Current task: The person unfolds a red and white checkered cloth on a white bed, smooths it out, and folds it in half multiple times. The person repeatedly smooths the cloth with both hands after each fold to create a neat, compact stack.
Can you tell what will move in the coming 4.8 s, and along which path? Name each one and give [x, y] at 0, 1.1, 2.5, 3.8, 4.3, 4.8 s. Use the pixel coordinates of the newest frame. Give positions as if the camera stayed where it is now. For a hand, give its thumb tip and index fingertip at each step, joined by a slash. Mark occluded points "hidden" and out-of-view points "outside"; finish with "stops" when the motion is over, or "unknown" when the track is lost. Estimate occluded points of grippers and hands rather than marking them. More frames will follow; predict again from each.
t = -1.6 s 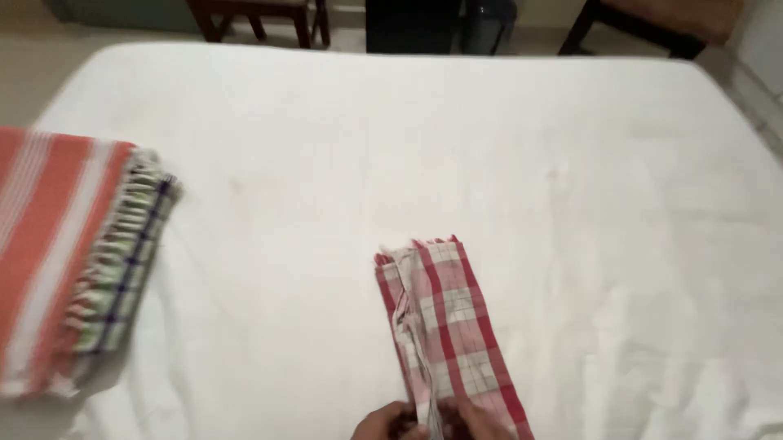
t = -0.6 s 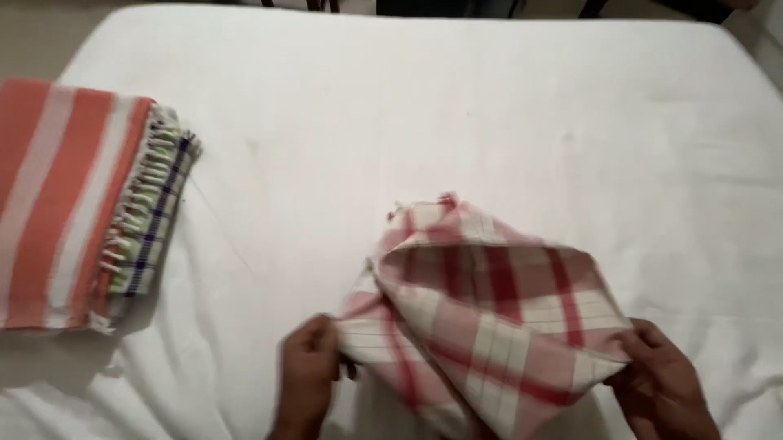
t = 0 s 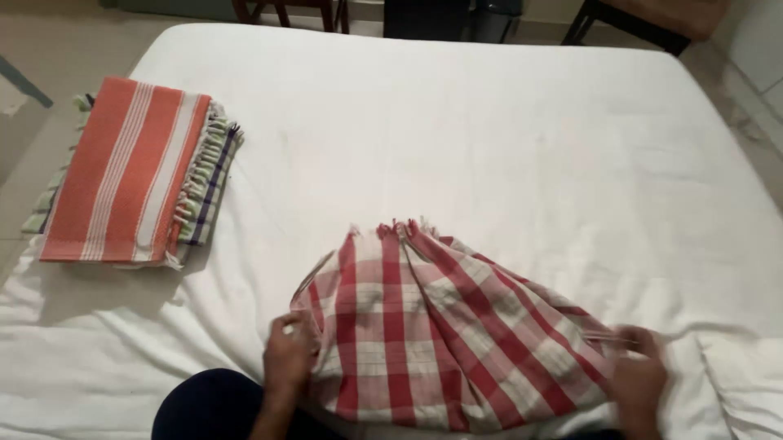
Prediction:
red and white checkered cloth: [447, 332] [462, 349] [509, 358] outside [471, 208] [459, 217]
left hand: [306, 315]/[303, 317] [277, 375]/[282, 343] [186, 346]/[204, 318] outside unknown
right hand: [618, 345]/[625, 338] [761, 418]/[747, 393] [759, 382]/[770, 370] outside [703, 302]/[695, 290] unknown

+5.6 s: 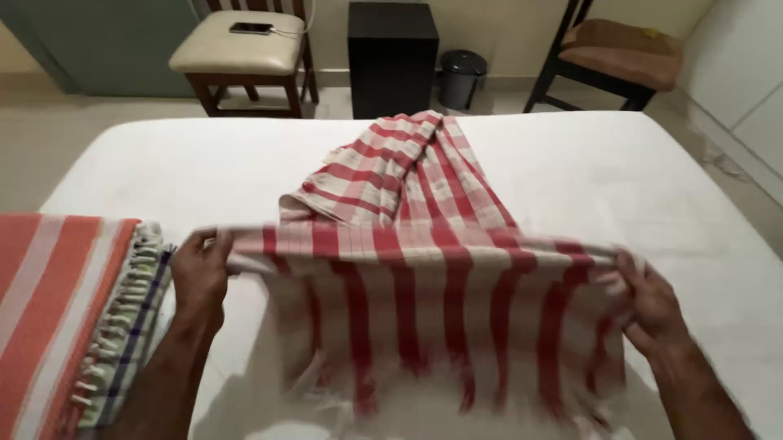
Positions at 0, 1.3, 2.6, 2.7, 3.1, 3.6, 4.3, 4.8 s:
red and white checkered cloth: [434, 263] [424, 310] [414, 346] [413, 343] [415, 393] stops
left hand: [228, 239]/[231, 237] outside outside outside outside outside outside outside/[265, 422]
right hand: [603, 264]/[585, 273] [663, 404]/[657, 400] outside outside outside outside/[473, 438] outside outside/[497, 429]

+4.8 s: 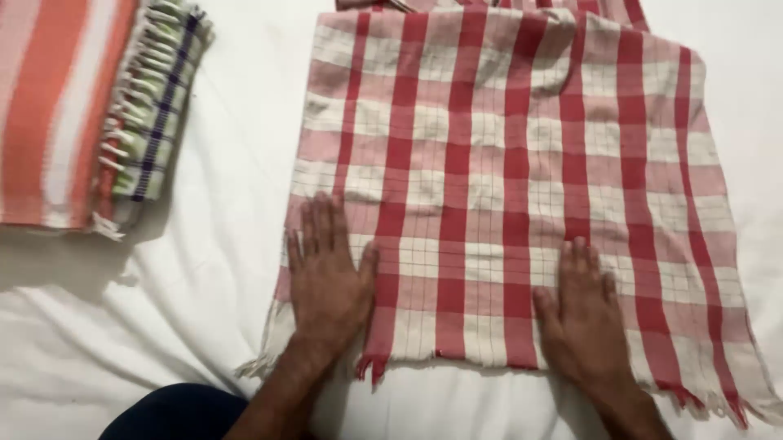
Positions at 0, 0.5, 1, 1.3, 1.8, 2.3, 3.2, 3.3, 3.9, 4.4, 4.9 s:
left hand: [376, 243]/[333, 196] [391, 257]/[362, 213] [416, 262]/[392, 209] [393, 244]/[358, 200] [465, 293]/[458, 235] [425, 262]/[401, 208] [504, 373]/[512, 318] [494, 363]/[502, 326] [477, 309]/[469, 276] [423, 262]/[400, 210] [386, 244]/[337, 203]
right hand: [542, 287]/[575, 243] [559, 283]/[590, 247] [560, 274]/[597, 230] [603, 265]/[647, 235] [575, 273]/[610, 228] [665, 267]/[706, 244] [592, 327]/[622, 280] [615, 321]/[644, 278] [613, 294]/[638, 252] [601, 274]/[642, 234] [680, 267]/[718, 239]

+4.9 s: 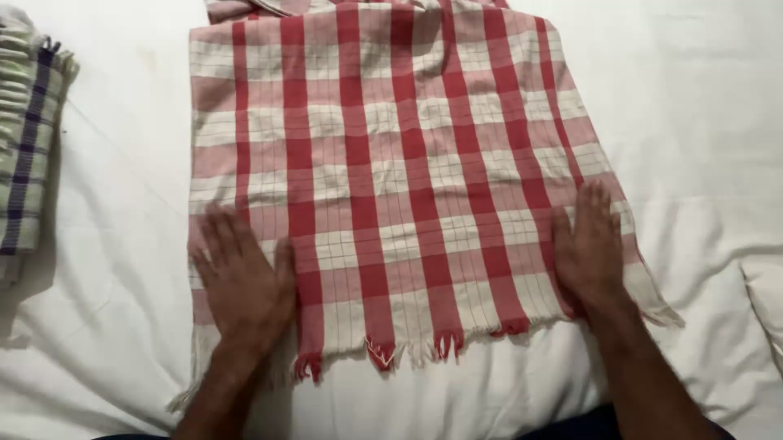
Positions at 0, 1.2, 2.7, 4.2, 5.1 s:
left hand: [288, 240]/[232, 208] [264, 234]/[202, 209] [364, 237]/[348, 188] [238, 205]/[180, 179] [249, 200]/[199, 171]
right hand: [555, 212]/[584, 183] [568, 209]/[598, 179] [421, 242]/[427, 191] [576, 178]/[592, 157] [568, 171]/[587, 148]

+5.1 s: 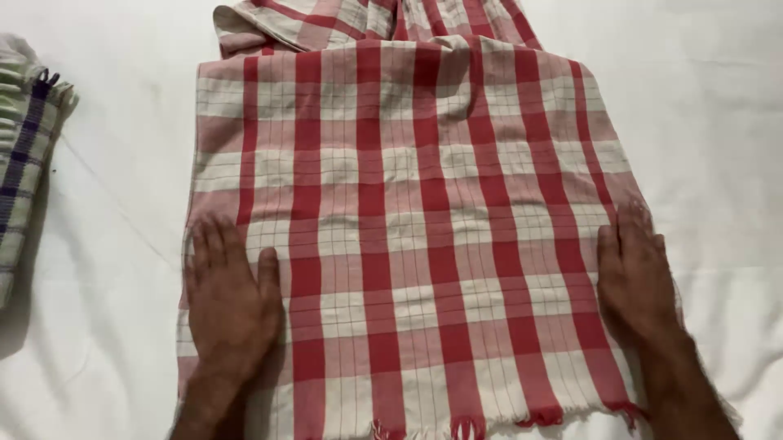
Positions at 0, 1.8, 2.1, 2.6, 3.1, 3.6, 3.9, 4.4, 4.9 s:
red and white checkered cloth: [410, 220] [418, 163] [408, 180] [401, 214] [403, 218] [395, 208] [387, 215] [394, 219] [391, 192]
left hand: [269, 250]/[218, 216] [80, 342]/[97, 349] [123, 362]/[124, 375] [163, 408]/[139, 421] [188, 312]/[175, 315] [172, 367]/[162, 356] [141, 391]/[125, 383] [160, 297]/[138, 306] [175, 222]/[158, 237]
right hand: [609, 230]/[629, 205] [733, 272]/[719, 275] [707, 321]/[696, 318] [672, 377]/[677, 383] [640, 314]/[656, 345] [664, 368]/[675, 376] [665, 393]/[674, 395] [650, 208]/[635, 210] [577, 95]/[577, 123]

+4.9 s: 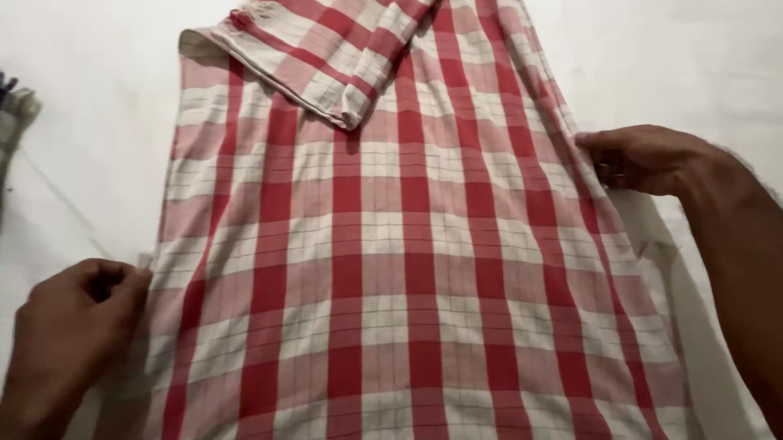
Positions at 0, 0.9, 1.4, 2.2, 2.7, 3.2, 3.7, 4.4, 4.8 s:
red and white checkered cloth: [385, 232] [402, 226] [410, 218] [381, 269] stops
left hand: [144, 273]/[127, 286] [164, 169]/[151, 193] [135, 143]/[108, 141] [222, 327]/[199, 273] [203, 335]/[163, 288] [280, 371]/[247, 317] [173, 363]/[140, 318] [406, 358]/[386, 302] [349, 346]/[316, 292]
right hand: [581, 134]/[582, 162] [622, 161]/[624, 179] [640, 157]/[651, 163] [535, 307]/[565, 266] [563, 313]/[584, 291] [496, 347]/[526, 297] [592, 336]/[617, 312] [418, 370]/[423, 315] [466, 346]/[492, 295]

